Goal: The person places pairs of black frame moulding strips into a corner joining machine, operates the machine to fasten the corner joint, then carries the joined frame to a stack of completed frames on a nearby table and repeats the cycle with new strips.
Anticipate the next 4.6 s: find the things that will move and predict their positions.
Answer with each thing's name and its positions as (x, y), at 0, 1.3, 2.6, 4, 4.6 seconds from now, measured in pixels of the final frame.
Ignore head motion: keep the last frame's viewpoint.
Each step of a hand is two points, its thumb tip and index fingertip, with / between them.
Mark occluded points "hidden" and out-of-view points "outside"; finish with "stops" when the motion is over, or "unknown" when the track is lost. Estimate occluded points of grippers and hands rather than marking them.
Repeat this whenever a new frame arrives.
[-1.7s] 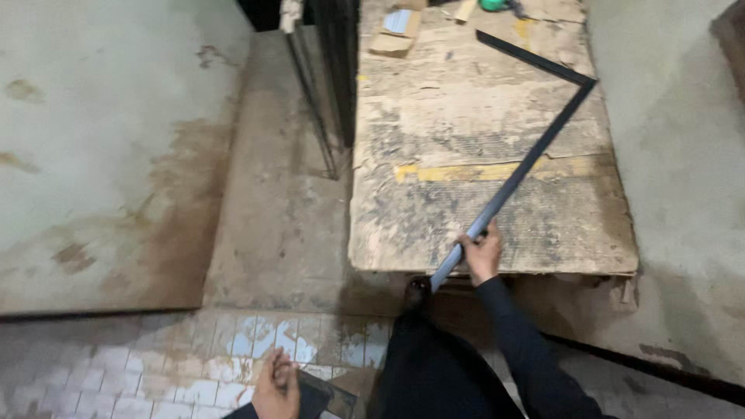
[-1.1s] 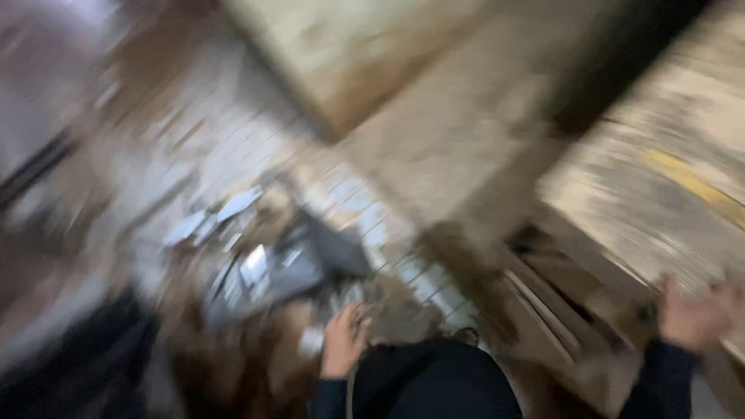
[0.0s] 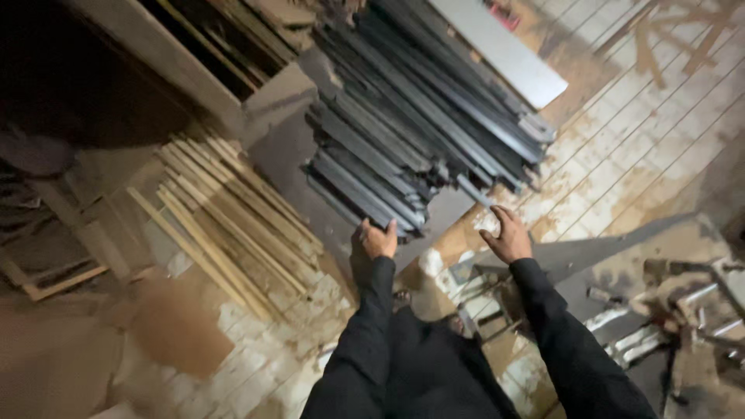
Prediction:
short black moulding strip: (340, 203) (318, 215) (525, 279) (554, 266) (555, 261)
long black moulding strip: hidden (423, 86) outside outside outside
left hand: (397, 213)/(362, 210) (344, 262)/(336, 253) (455, 260)/(476, 252) (555, 279)/(580, 279) (556, 278)/(563, 276)
right hand: (478, 229)/(491, 201) (462, 139)/(468, 135) outside (590, 339)/(607, 339) (588, 336)/(606, 334)

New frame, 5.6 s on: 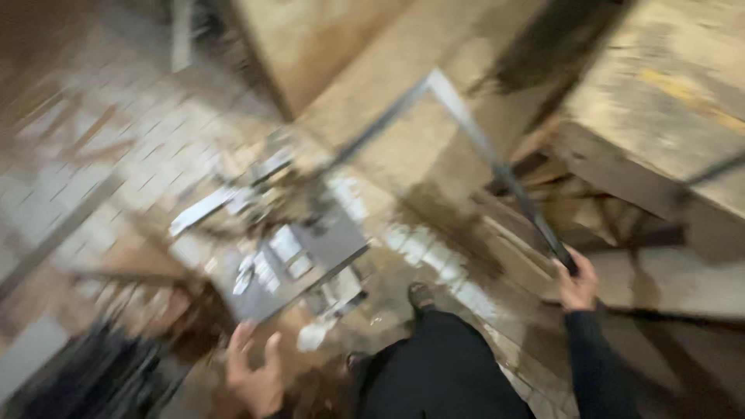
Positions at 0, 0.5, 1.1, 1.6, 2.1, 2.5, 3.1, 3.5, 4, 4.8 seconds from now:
long black moulding strip: (509, 178) outside hidden hidden hidden hidden hidden hidden hidden hidden
short black moulding strip: hidden hidden hidden outside outside outside outside outside (164, 379) (252, 278)
long black moulding strip: hidden hidden hidden hidden hidden outside (36, 414) (36, 417) (271, 248) (402, 236)
left hand: (275, 336)/(246, 324) (304, 305)/(287, 295) (282, 401)/(266, 407) outside outside outside outside outside outside (253, 308)/(240, 292)
right hand: (555, 255)/(565, 243) (665, 157)/(690, 159) (395, 237)/(388, 222) (183, 373)/(153, 364) (100, 373)/(53, 368) (98, 370)/(85, 351) (120, 331)/(120, 326) (187, 339)/(177, 332) (295, 278)/(285, 263) (377, 233)/(372, 218)

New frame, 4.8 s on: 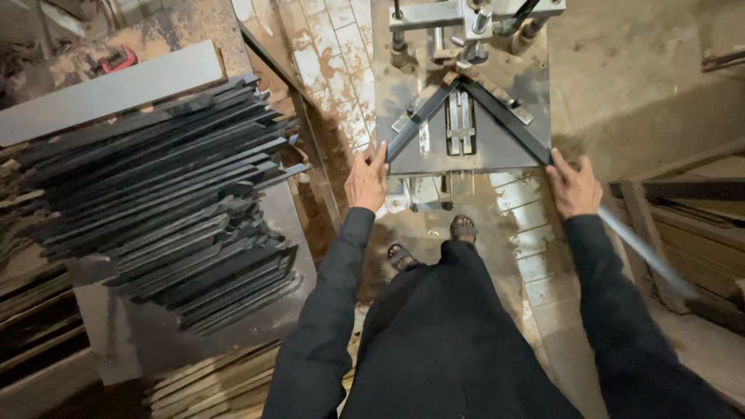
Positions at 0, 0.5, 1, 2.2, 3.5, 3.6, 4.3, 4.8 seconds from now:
short black moulding strip: (402, 137) (409, 132) (405, 137) (423, 161) hidden hidden hidden hidden
long black moulding strip: (576, 189) (586, 181) (582, 173) (593, 204) hidden hidden hidden hidden
short black moulding strip: hidden hidden hidden hidden hidden hidden (235, 260) (252, 256)
left hand: (386, 167)/(383, 144) (411, 141)/(422, 121) (429, 121)/(438, 107) (383, 218)/(377, 195) (413, 226)/(401, 217) (407, 229)/(394, 221) (274, 222)/(242, 261) (289, 228)/(284, 243)
right hand: (549, 169)/(555, 150) (502, 122)/(504, 106) (496, 116)/(497, 100) (634, 256)/(653, 246) (665, 136)/(682, 127) (665, 136)/(682, 127) (290, 161)/(264, 139) (260, 139)/(254, 124)

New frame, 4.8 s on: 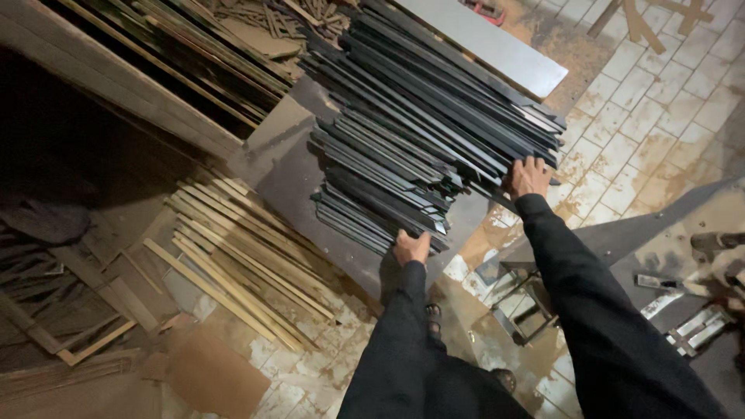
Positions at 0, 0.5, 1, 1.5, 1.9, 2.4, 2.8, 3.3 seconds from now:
short black moulding strip: (382, 214) (354, 248) (483, 238) (608, 291) (613, 291) (618, 291) (615, 290) (610, 295)
long black moulding strip: (436, 116) (435, 120) (643, 314) outside outside outside outside outside
left hand: (427, 231)/(408, 233) (392, 284)/(389, 279) (437, 276)/(440, 261) (557, 286)/(578, 270) (573, 289)/(592, 273) (628, 298)/(665, 302) (645, 305)/(664, 304) (636, 309)/(658, 305)
right hand: (499, 166)/(512, 155) (506, 188)/(516, 182) (618, 344)/(634, 333) outside outside (700, 370)/(721, 362) (695, 369)/(714, 359) (693, 372)/(721, 364)

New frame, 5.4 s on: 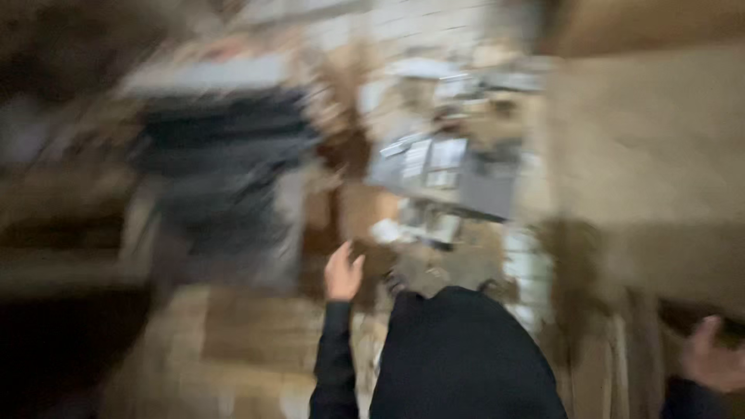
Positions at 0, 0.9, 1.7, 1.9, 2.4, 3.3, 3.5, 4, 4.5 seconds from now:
short black moulding strip: hidden (227, 229) (231, 236) (230, 237) (221, 186) (385, 159) stops
long black moulding strip: hidden hidden (205, 139) (220, 139) (348, 88) (514, 264) (523, 250) (514, 236) (516, 230)
left hand: (361, 258)/(348, 242) (273, 211)/(240, 233) (259, 211)/(273, 225) (252, 214)/(266, 225) (227, 242)/(219, 233) (360, 180)/(363, 164) (360, 180)/(362, 164) (370, 172)/(379, 156) (408, 150)/(418, 132)
right hand: (711, 317)/(735, 312) (306, 177)/(296, 153) (268, 143)/(271, 133) (290, 152)/(302, 141) (379, 160)/(390, 164) (507, 266)/(517, 249) (514, 245)/(525, 228) (475, 179)/(476, 165) (465, 161)/(468, 148)

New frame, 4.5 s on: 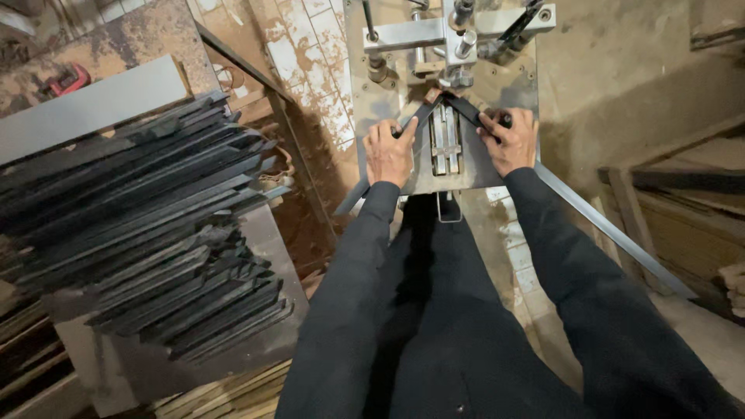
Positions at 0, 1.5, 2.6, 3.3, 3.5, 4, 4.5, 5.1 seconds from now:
short black moulding strip: (388, 156) (628, 49) hidden hidden hidden hidden hidden hidden
long black moulding strip: (567, 196) outside hidden hidden hidden hidden hidden hidden
short black moulding strip: hidden hidden hidden (219, 298) (218, 300) (216, 304) (256, 349) (190, 329)
long black moulding strip: hidden hidden hidden hidden hidden (125, 218) (135, 208) (173, 142)
left hand: (411, 143)/(418, 120) (385, 247)/(368, 221) (401, 280)/(383, 267) (235, 270)/(226, 294) (239, 264)/(227, 292) (264, 286)/(260, 292) (303, 349)/(295, 351) (262, 338)/(255, 336)
right hand: (478, 134)/(480, 117) (733, 331)/outside unknown

